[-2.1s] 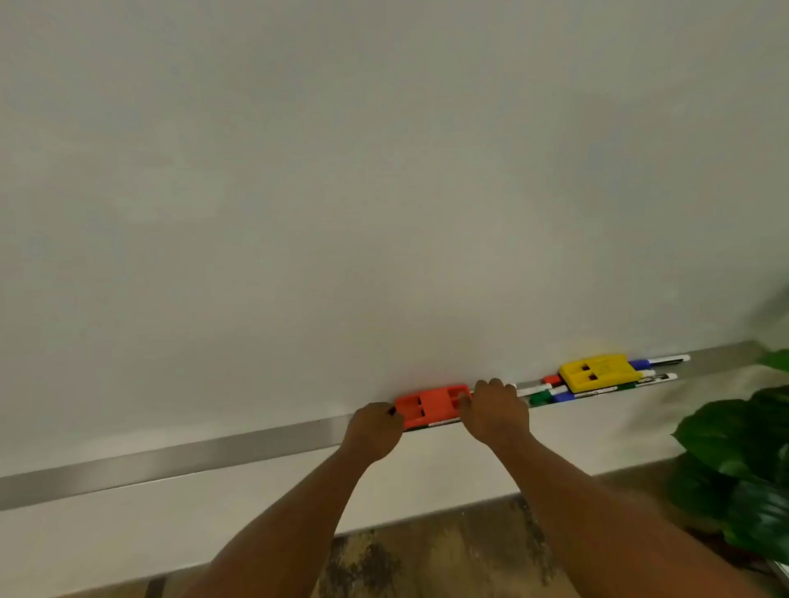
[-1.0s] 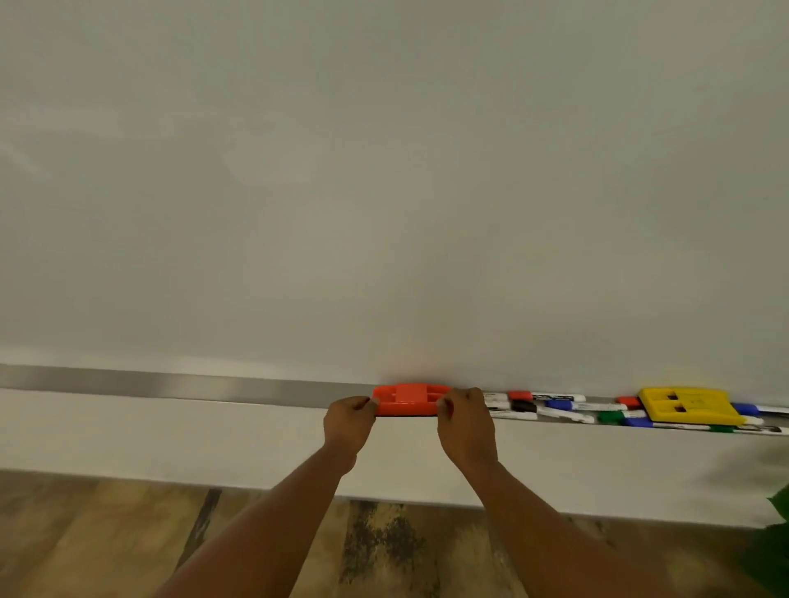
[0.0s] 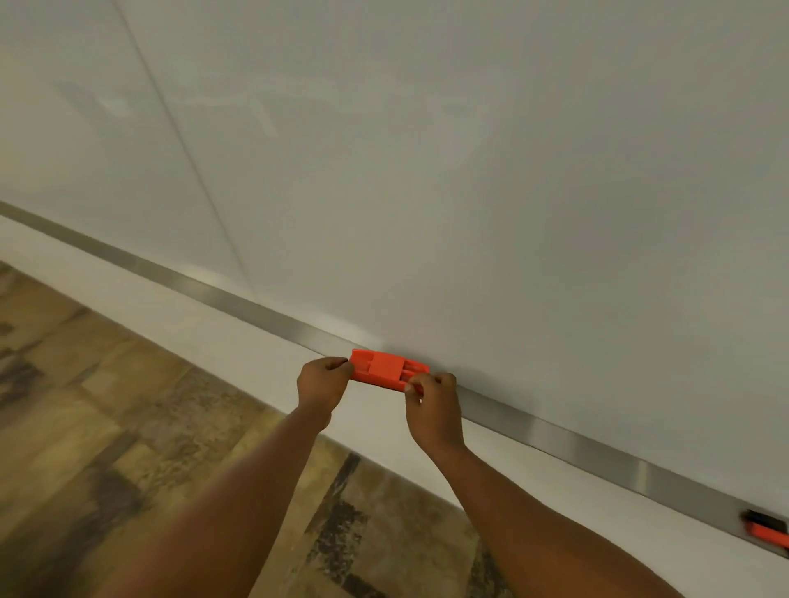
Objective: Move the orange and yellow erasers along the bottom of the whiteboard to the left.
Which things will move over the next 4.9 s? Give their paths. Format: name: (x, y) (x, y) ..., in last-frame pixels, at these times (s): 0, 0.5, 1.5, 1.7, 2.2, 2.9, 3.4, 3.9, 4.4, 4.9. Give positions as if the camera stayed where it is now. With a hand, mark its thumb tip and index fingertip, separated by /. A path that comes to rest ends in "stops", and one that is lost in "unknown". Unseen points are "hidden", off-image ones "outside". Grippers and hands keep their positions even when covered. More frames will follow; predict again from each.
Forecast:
orange eraser: (387, 370) (313, 330) stops
left hand: (347, 369)/(355, 370) (280, 324)/(280, 322) (307, 330)/(300, 325) (355, 350)/(349, 354) (516, 408)/(500, 419) outside outside outside outside outside
right hand: (410, 387)/(409, 388) (331, 357)/(330, 346) (351, 367)/(347, 353) (387, 379)/(380, 359) (543, 420)/(535, 407) outside outside outside outside outside

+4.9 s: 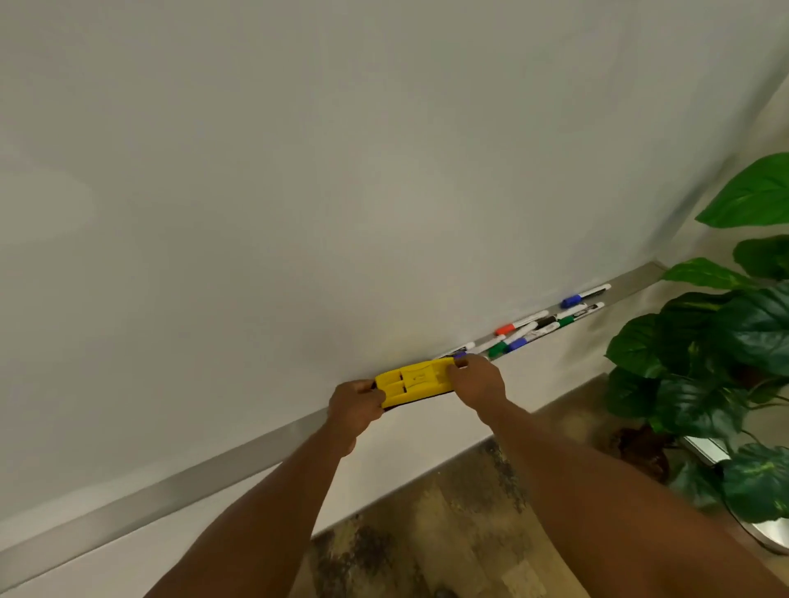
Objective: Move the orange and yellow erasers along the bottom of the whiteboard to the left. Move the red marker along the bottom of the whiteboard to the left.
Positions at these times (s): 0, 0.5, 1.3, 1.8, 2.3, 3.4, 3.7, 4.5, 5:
yellow eraser: (415, 381) (204, 468) outside outside outside outside stops
red-capped marker: (369, 404) (369, 404) (369, 404) (369, 404) (369, 404) (369, 404) (387, 396) (396, 380) (435, 366)
left hand: (384, 400)/(388, 396) (151, 503)/(161, 492) outside outside outside (320, 420)/(328, 412) (363, 401)/(370, 397) (376, 396)/(374, 391) (417, 378)/(415, 370)
right hand: (452, 364)/(455, 371) (253, 443)/(252, 444) (11, 563)/(0, 576) outside outside (365, 392)/(365, 395) (415, 375)/(413, 375) (470, 346)/(473, 349) (466, 341)/(472, 354)

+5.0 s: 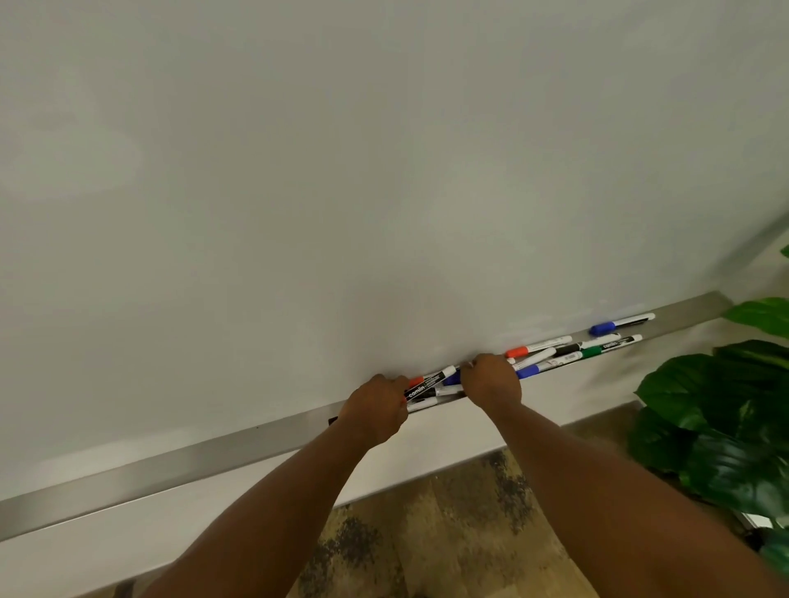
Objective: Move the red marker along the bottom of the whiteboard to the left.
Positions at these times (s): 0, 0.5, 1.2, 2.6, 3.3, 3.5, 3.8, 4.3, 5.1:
red-capped marker: (429, 383) (439, 383) (522, 350) (545, 357) (483, 357) (432, 369) (343, 395) (163, 455) (25, 509)
red-capped marker: (422, 379) (457, 368) (533, 338) (579, 335) (515, 338) (452, 355) (330, 398) (119, 476) outside
red-capped marker: (538, 346) (538, 346) (554, 345) (570, 374) (520, 359) (473, 360) (387, 375) (220, 415) (80, 474)
left hand: (404, 397)/(404, 386) (416, 395)/(416, 387) (514, 369)/(501, 355) (512, 362)/(516, 359) (468, 370)/(463, 355) (409, 380)/(411, 367) (314, 410)/(316, 394) (103, 487)/(114, 473) outside
right hand: (467, 362)/(473, 376) (482, 352)/(485, 352) (569, 338)/(564, 345) (618, 361)/(596, 374) (548, 348)/(538, 360) (500, 345)/(491, 359) (407, 351)/(399, 372) (244, 399)/(227, 419) (79, 480)/(75, 473)

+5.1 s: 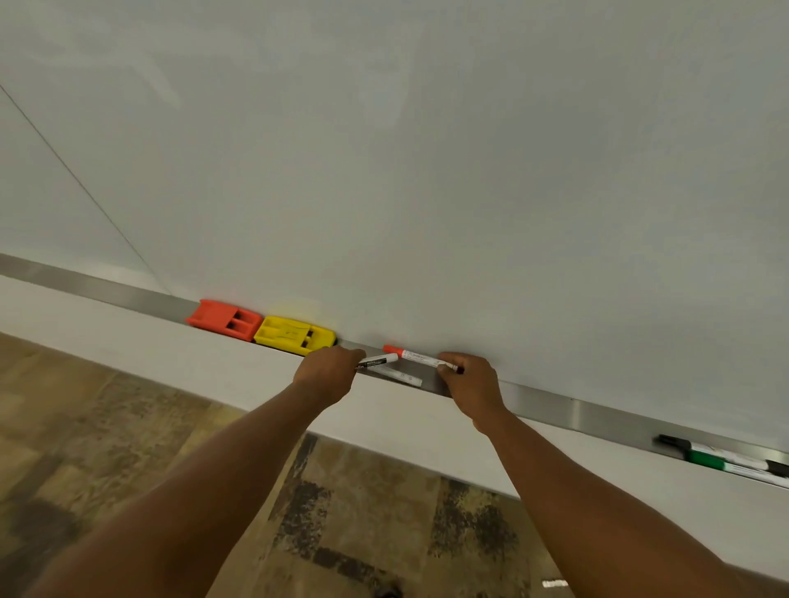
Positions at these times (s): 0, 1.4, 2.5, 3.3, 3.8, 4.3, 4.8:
red-capped marker: (377, 361) (398, 369) (386, 367) stops
red-capped marker: (422, 358) (403, 353) (386, 357) stops
left hand: (346, 364)/(357, 360) (378, 350)/(388, 341) (339, 357)/(349, 348) (340, 354)/(350, 352) (347, 348)/(354, 347) (475, 414)/(477, 426) outside
right hand: (441, 365)/(435, 357) (432, 362)/(427, 367) (436, 376)/(434, 387) (431, 373)/(423, 372) (447, 378)/(440, 385) (532, 454)/(522, 441) outside

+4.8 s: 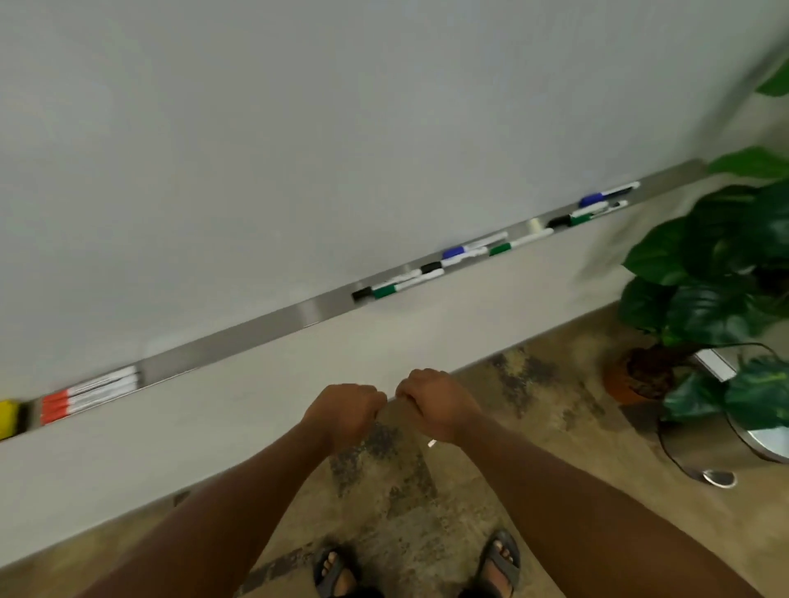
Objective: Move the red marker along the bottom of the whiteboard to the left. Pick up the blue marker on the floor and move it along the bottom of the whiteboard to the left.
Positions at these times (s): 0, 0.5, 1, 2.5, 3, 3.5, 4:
blue-capped marker: (432, 443) (432, 443) (432, 443) (495, 397) (477, 311) (467, 230) (524, 224)
left hand: (379, 411)/(370, 420) (447, 412)/(448, 404) (438, 430)/(442, 427) unknown
right hand: (406, 396)/(398, 394) (480, 397)/(475, 401) (473, 430)/(471, 432) (503, 397)/(503, 396) (471, 306)/(469, 318) (470, 232)/(469, 224) (548, 211)/(553, 207)

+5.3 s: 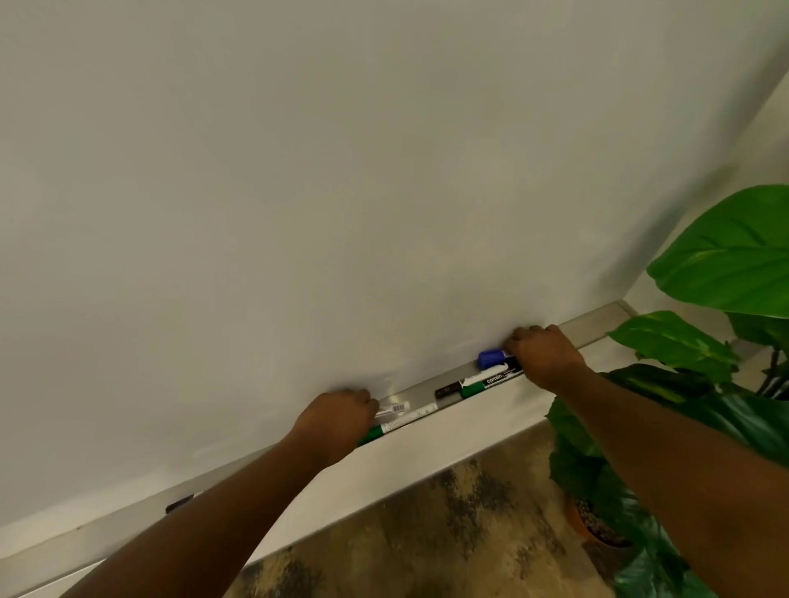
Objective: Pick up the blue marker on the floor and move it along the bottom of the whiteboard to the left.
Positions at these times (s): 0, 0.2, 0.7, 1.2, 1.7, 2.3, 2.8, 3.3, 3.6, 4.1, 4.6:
blue-capped marker: (494, 356) (494, 355) (458, 355) (325, 412) (119, 492) outside outside outside outside outside outside
blue-capped marker: (392, 408) (394, 407) (391, 409) (292, 460) (108, 534) outside outside outside stops
blue-capped marker: (494, 363) (494, 361) (458, 360) (326, 418) (123, 498) outside outside outside outside outside outside
left hand: (364, 419)/(368, 409) (371, 418)/(372, 408) (368, 422)/(370, 406) (237, 484)/(258, 467) (42, 571)/(70, 541) outside outside outside outside outside outside
right hand: (520, 358)/(507, 348) (522, 357)/(508, 349) (496, 365)/(478, 351) (371, 424)/(350, 410) (169, 495)/(150, 483) outside outside outside outside outside outside

